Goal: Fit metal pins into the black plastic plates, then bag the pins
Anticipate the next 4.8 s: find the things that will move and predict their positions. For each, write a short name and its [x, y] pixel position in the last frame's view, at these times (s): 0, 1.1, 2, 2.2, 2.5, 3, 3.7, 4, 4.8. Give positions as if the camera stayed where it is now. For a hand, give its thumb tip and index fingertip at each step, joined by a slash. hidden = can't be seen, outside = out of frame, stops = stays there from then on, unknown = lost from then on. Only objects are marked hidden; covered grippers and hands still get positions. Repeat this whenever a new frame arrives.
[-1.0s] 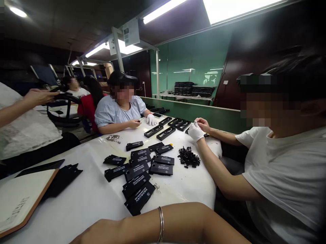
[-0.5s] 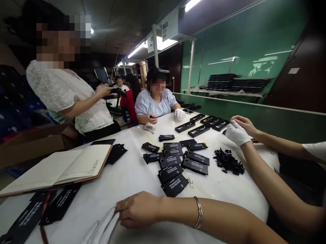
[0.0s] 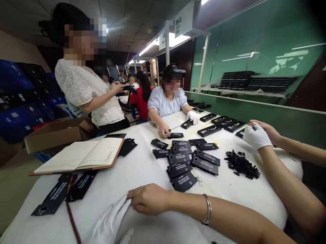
white foam sheet: [145, 213] [145, 213] [145, 213] [145, 213] [145, 213] [132, 210] [113, 205] [113, 205] [116, 211]
left hand: [124, 221]/[123, 201] [128, 231]/[132, 208] stops

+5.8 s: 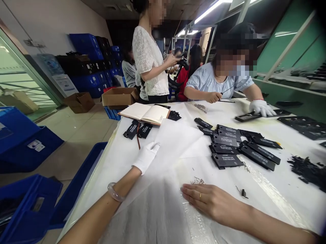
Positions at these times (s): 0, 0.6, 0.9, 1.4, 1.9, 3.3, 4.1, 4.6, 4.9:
pile of small metal pins: [196, 186] [202, 189] [203, 190] [201, 186] stops
right hand: [193, 203]/[181, 197] [204, 182]/[192, 176] [208, 192]/[192, 181] [254, 169]/[250, 166] [236, 162]/[233, 154] [225, 119]/[228, 119] [245, 171]/[235, 159] [245, 165]/[238, 160] [247, 166]/[241, 166]

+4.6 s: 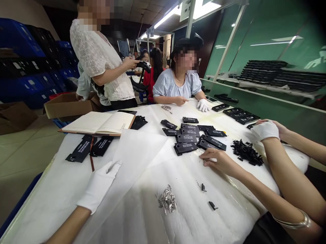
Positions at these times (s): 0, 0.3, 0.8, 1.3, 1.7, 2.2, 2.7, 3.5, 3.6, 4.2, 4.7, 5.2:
right hand: [203, 163]/[198, 158] [205, 162]/[201, 163] [205, 165]/[203, 166] [170, 199]/[162, 205] [181, 185]/[178, 188] [209, 174]/[202, 172] [213, 176]/[201, 167] [209, 173]/[204, 176] [210, 174]/[203, 176] [203, 174]/[201, 174] [168, 198]/[163, 205] [168, 193]/[163, 197]

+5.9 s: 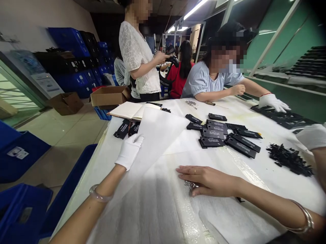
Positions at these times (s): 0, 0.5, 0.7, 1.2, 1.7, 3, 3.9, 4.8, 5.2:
white foam sheet: [149, 146] [154, 152] [156, 152] [157, 155] [158, 156] [158, 155] [158, 155] [162, 155] [164, 155]
pile of small metal pins: [191, 183] [192, 186] [191, 186] [191, 186] [194, 183] hidden hidden [199, 185] [199, 186]
left hand: [144, 136]/[144, 138] [152, 143]/[151, 142] [156, 146]/[154, 145] [157, 149]/[157, 151] [158, 150]/[157, 151] [158, 149]/[157, 151] [157, 150]/[157, 152] [162, 155]/[160, 159] [162, 156]/[161, 159]
right hand: [194, 198]/[178, 177] [195, 188]/[185, 186] [195, 188]/[187, 187] [195, 186]/[188, 187] [197, 177]/[191, 179] [195, 194]/[186, 184] [203, 188]/[191, 184] [194, 177]/[193, 182] [195, 177]/[197, 183]

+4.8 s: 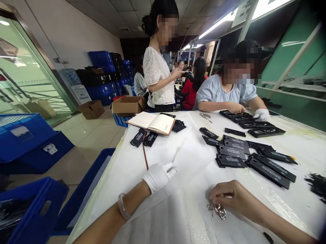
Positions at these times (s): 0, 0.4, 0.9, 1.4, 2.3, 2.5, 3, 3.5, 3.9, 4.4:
white foam sheet: [176, 168] [177, 169] [181, 184] [190, 208] [181, 182] [181, 181] [181, 180] stops
left hand: [176, 168]/[173, 172] [176, 170]/[174, 172] [185, 180]/[181, 180] [199, 207]/[198, 201] [187, 181]/[184, 182] [186, 181]/[184, 182] [186, 178]/[186, 181] [186, 175]/[186, 179] stops
right hand: [211, 199]/[210, 205] [212, 199]/[214, 206] [221, 199]/[221, 200] [205, 169]/[202, 168] [214, 201]/[206, 205] [214, 208]/[207, 208] [219, 196]/[213, 200] [202, 185]/[200, 189] [219, 196]/[209, 199] [223, 218]/[207, 208]

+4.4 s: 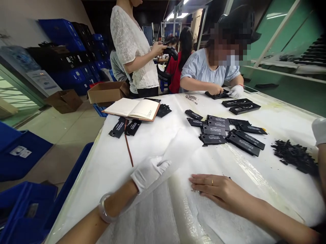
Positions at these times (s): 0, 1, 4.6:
white foam sheet: [163, 164] hidden [140, 153]

